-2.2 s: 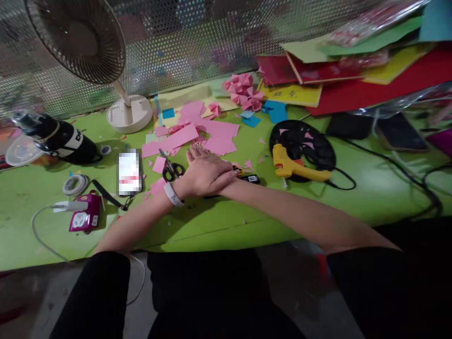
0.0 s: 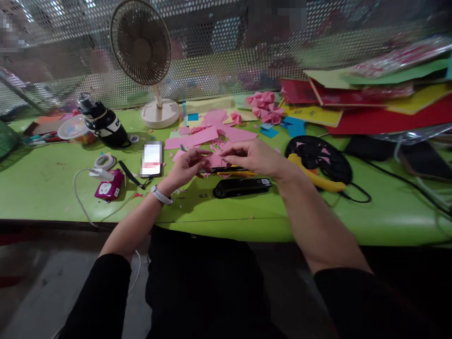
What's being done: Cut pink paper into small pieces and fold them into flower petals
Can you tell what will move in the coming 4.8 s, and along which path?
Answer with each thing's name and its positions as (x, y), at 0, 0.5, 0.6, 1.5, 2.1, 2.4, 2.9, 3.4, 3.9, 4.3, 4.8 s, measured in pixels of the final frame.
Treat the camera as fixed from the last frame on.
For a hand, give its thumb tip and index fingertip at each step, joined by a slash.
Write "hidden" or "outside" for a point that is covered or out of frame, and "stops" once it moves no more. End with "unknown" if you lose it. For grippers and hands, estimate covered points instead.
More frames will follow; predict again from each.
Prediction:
folded pink paper flower: (215, 161) (213, 162) (213, 162) (216, 171) (221, 174) (214, 164) (215, 171) (211, 170) (214, 169) (211, 159) (209, 157)
left hand: (210, 163)/(211, 155) (211, 165)/(211, 156) (212, 165)/(211, 156) (214, 169)/(215, 157) (216, 174)/(221, 159) (210, 165)/(212, 151) (213, 171)/(217, 158) (218, 181)/(217, 159) (216, 177)/(215, 158) (211, 165)/(205, 148) (206, 165)/(212, 151)
right hand: (223, 161)/(217, 160) (219, 165)/(214, 164) (218, 165)/(213, 163) (218, 174)/(208, 164) (215, 170)/(207, 160) (223, 163)/(213, 154) (217, 175)/(202, 163) (215, 175)/(200, 164) (218, 172)/(215, 168) (212, 160)/(215, 159) (210, 160)/(211, 161)

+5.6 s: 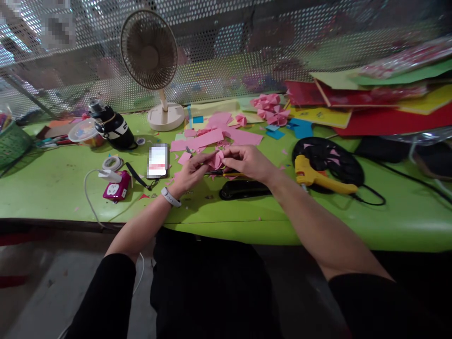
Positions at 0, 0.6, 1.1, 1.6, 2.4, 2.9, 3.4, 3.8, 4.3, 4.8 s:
left hand: (209, 166)/(218, 153) (209, 160)/(209, 153) (207, 158)/(207, 153) (207, 158)/(206, 154) (208, 159)/(206, 149) (209, 160)/(207, 150) (203, 154)/(203, 139) (203, 153)/(208, 144) stops
right hand: (220, 162)/(222, 164) (215, 159)/(219, 158) (215, 158)/(219, 157) (214, 159)/(220, 158) (218, 158)/(211, 155) (215, 163)/(206, 157) (220, 153)/(215, 148) stops

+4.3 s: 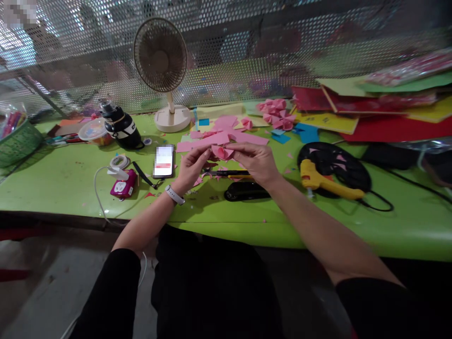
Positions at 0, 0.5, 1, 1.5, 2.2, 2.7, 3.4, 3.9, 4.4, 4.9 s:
folded pink paper flower: (222, 152) (222, 152) (219, 155) (220, 152) (221, 153) (221, 158) stops
left hand: (210, 153)/(214, 147) (209, 153)/(214, 145) (214, 160)/(214, 148) (212, 156)/(216, 149) (213, 157)/(216, 150) (213, 161)/(220, 153) (213, 163)/(221, 155) (214, 163)/(217, 156) (215, 163)/(215, 161) (216, 166)/(220, 156)
right hand: (228, 154)/(224, 148) (228, 154)/(224, 148) (228, 156)/(221, 152) (240, 147)/(232, 139) (232, 152)/(228, 148) (230, 156)/(221, 154) (229, 157)/(219, 158) (228, 158)/(219, 157) (224, 161)/(218, 161) (223, 164)/(214, 158)

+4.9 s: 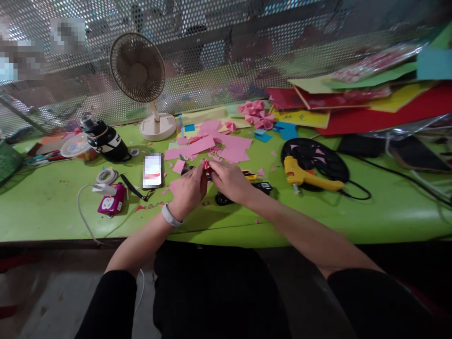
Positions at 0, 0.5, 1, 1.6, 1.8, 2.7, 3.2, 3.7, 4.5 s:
folded pink paper flower: (207, 166) (206, 164) (207, 165) (206, 162) (205, 162) (208, 160) (237, 140) (244, 144) (242, 146)
left hand: (204, 174)/(207, 163) (201, 172)/(205, 160) (202, 169)/(205, 164) (203, 167)/(202, 161) (202, 167)/(201, 160) (204, 165)/(200, 170) (219, 186)/(210, 194) (196, 159)/(190, 171) (197, 168)/(196, 171)
right hand: (211, 170)/(202, 165) (208, 172)/(204, 167) (213, 166)/(206, 167) (210, 166)/(208, 156) (209, 165)/(209, 157) (212, 160)/(213, 160) (241, 141)/(242, 139) (249, 145)/(251, 143) (238, 171)/(234, 165)

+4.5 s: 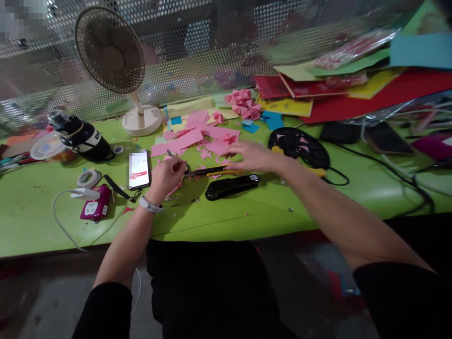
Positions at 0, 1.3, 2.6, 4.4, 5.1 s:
yellow utility knife: (220, 171) (220, 171) (220, 171) (208, 166) (205, 163)
black pen: (210, 169) (217, 169) (216, 166) (202, 157) hidden
left hand: (184, 164)/(184, 168) (169, 155)/(168, 162) (169, 155)/(168, 162) (158, 144)/(155, 142) (167, 149)/(162, 151)
right hand: (226, 165)/(221, 159) (235, 165)/(235, 166) (246, 144)/(256, 150) (210, 162)/(211, 158) (188, 170)/(193, 169)

